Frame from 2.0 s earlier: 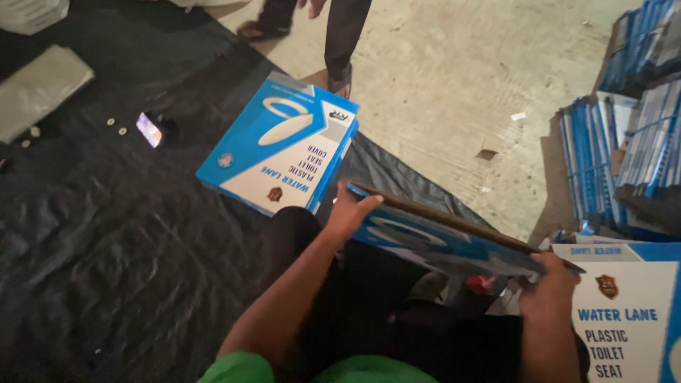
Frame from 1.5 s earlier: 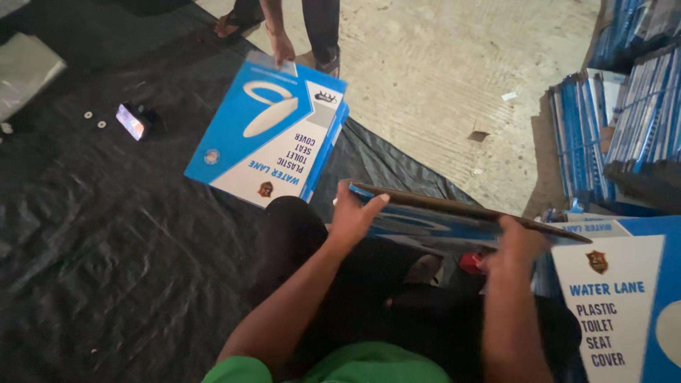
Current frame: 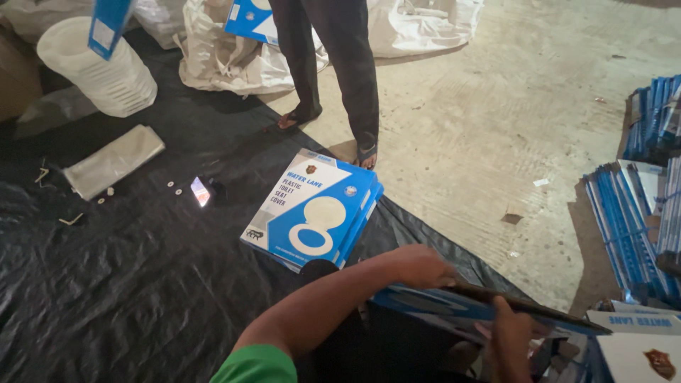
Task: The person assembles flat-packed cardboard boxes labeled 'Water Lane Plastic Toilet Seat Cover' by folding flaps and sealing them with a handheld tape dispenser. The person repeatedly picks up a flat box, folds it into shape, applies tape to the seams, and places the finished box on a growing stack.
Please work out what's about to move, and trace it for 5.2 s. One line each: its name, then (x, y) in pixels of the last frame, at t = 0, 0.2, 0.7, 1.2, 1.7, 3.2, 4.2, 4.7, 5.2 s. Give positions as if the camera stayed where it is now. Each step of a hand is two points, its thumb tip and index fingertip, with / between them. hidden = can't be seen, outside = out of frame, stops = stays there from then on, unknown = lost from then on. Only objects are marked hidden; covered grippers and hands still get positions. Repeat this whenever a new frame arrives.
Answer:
blue and white cardboard toilet seat cover box: (473, 306) (470, 308) (470, 310) (469, 309) (469, 309) (452, 299) (484, 285) (488, 298) (482, 306)
left hand: (451, 284)/(450, 279) (446, 287)/(449, 284) (444, 292)/(453, 282) (443, 292)/(449, 283) (441, 288)/(447, 281) (432, 287)/(444, 283) (460, 236)/(457, 230) (525, 286)/(521, 286) (505, 255)/(506, 253)
right hand: (497, 298)/(498, 300) (496, 303)/(517, 307) (491, 305)/(494, 302) (490, 304)/(489, 304) (488, 302)/(490, 302) (436, 312)/(444, 294) (453, 336)/(457, 333) (477, 334)/(481, 320) (501, 378)/(512, 371)

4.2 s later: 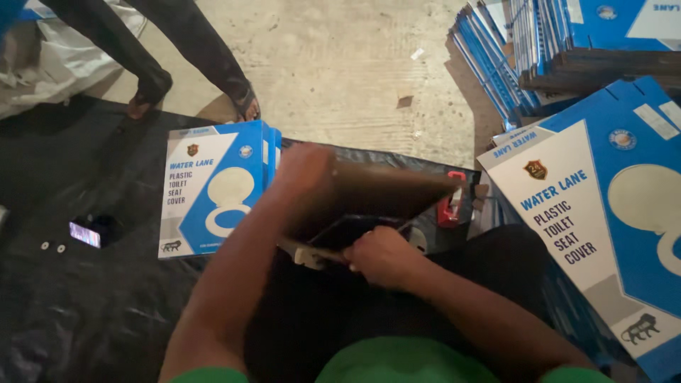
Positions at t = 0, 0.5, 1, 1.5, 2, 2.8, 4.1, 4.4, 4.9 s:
blue and white cardboard toilet seat cover box: (362, 207) (369, 218) (368, 227) (390, 216) (379, 227) (369, 220) (366, 216) (366, 223) (358, 218)
left hand: (324, 172)/(321, 168) (394, 190)/(393, 191) (370, 169)/(371, 166) (362, 170)/(368, 160) (296, 241)/(265, 224) (277, 215)/(259, 214) (287, 220)/(276, 212) (294, 229)/(283, 214) (295, 220)/(282, 209)
right hand: (353, 269)/(357, 264) (372, 256)/(370, 241) (405, 279)/(412, 266) (422, 221)/(456, 179) (451, 208)/(488, 185) (451, 191)/(470, 199) (450, 188)/(464, 182) (450, 193)/(463, 194) (437, 199)/(452, 207)

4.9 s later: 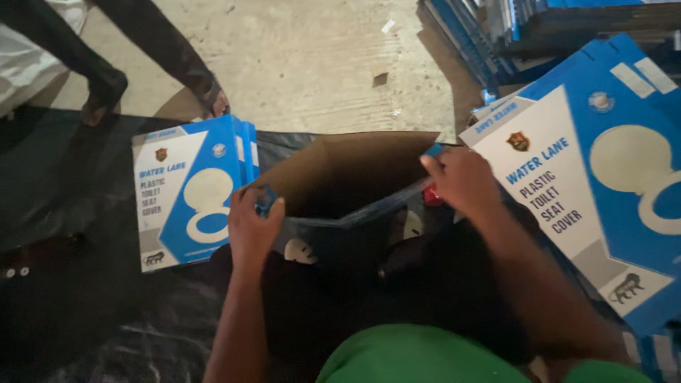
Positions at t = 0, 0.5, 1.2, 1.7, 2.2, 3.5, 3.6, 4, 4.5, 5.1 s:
blue and white cardboard toilet seat cover box: (346, 191) (351, 188) (353, 194) (352, 192) (351, 196) (343, 190) (350, 191) (352, 192) (349, 178) (346, 187)
left hand: (280, 201)/(265, 191) (293, 229)/(269, 193) (295, 237)/(274, 203) (297, 231)/(275, 199) (298, 231)/(283, 204) (289, 228)/(271, 210) (286, 219)/(271, 214) (276, 212)/(262, 203) (321, 190)/(296, 159) (332, 199)/(337, 152)
right hand: (425, 163)/(441, 170) (451, 172)/(445, 150) (446, 173)/(440, 163) (444, 172)/(440, 162) (451, 178)/(451, 166) (438, 174)/(444, 161) (438, 177)/(444, 162) (433, 171)/(449, 158) (416, 161)/(431, 129) (362, 204)/(358, 170)

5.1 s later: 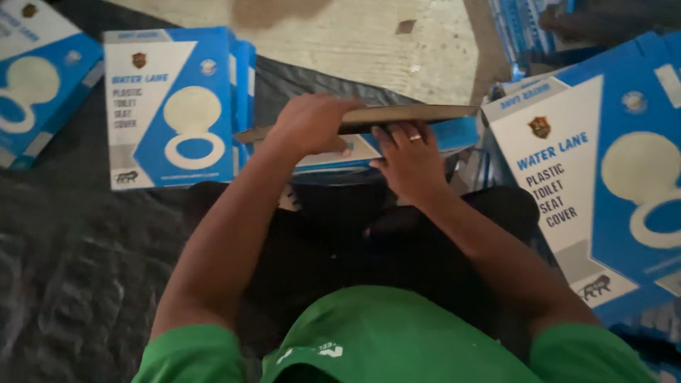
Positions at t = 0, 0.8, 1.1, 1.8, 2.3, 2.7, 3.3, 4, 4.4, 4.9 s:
blue and white cardboard toilet seat cover box: (362, 144) (369, 145) (372, 147) (359, 159) (356, 157) (352, 147) (349, 149) (348, 144) (345, 144) (337, 161)
left hand: (344, 153)/(360, 103) (349, 163)/(352, 103) (350, 168)/(355, 105) (276, 153)/(251, 126) (265, 147)/(257, 137) (258, 147)/(251, 142) (296, 181)/(273, 149) (360, 165)/(372, 107) (376, 157)/(377, 125) (403, 148)/(405, 132)
right hand: (374, 165)/(377, 128) (426, 130)/(445, 102) (423, 130)/(458, 82) (424, 138)/(451, 101) (446, 131)/(444, 120) (447, 136)/(451, 121) (457, 123)/(461, 122) (448, 118)/(449, 84) (445, 101)/(445, 75) (467, 78)/(423, 68)

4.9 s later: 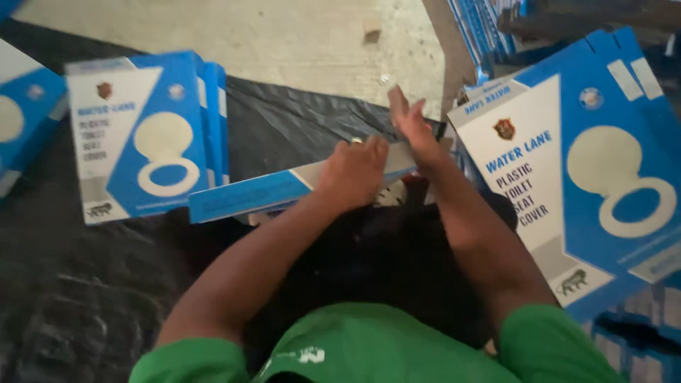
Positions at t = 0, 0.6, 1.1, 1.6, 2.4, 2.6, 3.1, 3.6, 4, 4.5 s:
blue and white cardboard toilet seat cover box: (314, 183) (312, 179) (323, 180) (325, 166) (307, 150) (305, 152) (304, 155) (316, 148) (327, 141) (332, 137)
left hand: (376, 168)/(376, 152) (377, 183)/(379, 137) (242, 166)/(221, 156) (239, 161)/(225, 145) (356, 155)/(353, 124) (358, 152)/(358, 117) (352, 132)/(354, 115) (365, 148)/(373, 103) (360, 150)/(378, 119) (357, 150)/(376, 122)
right hand: (429, 97)/(389, 90) (400, 137)/(400, 121) (399, 145)/(401, 124) (403, 140)/(409, 108) (402, 120)/(403, 95) (399, 122)/(400, 91) (387, 127)/(388, 96) (382, 146)/(382, 105) (412, 175)/(415, 173) (402, 171)/(403, 171)

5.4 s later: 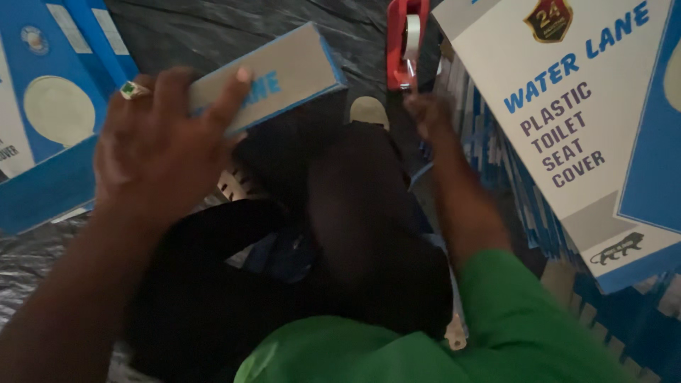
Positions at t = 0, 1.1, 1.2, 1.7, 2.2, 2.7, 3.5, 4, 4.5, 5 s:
blue and white cardboard toilet seat cover box: (160, 133) (151, 134) (147, 133) (150, 155) (177, 135) (196, 122) (194, 104) (181, 123) (181, 122) (173, 101)
strip of clear tape: (412, 81) hidden hidden (328, 72) (352, 48) (393, 46) outside hidden hidden hidden
left hand: (237, 142)/(243, 75) (219, 131)/(237, 63) (226, 127)/(240, 59) (221, 127)/(243, 67) (229, 120)/(253, 61) (226, 112)/(261, 54) (223, 101)/(262, 39) (188, 135)/(182, 67) (141, 153)/(125, 84) (123, 180)/(88, 124)
right hand: (414, 94)/(414, 92) (403, 128)/(395, 130) (426, 123)/(420, 125) (354, 64)/(357, 83) (357, 61)/(369, 85) (385, 58)/(396, 72) outside (316, 79)/(286, 4) (324, 5)/outside (447, 99)/(456, 89)

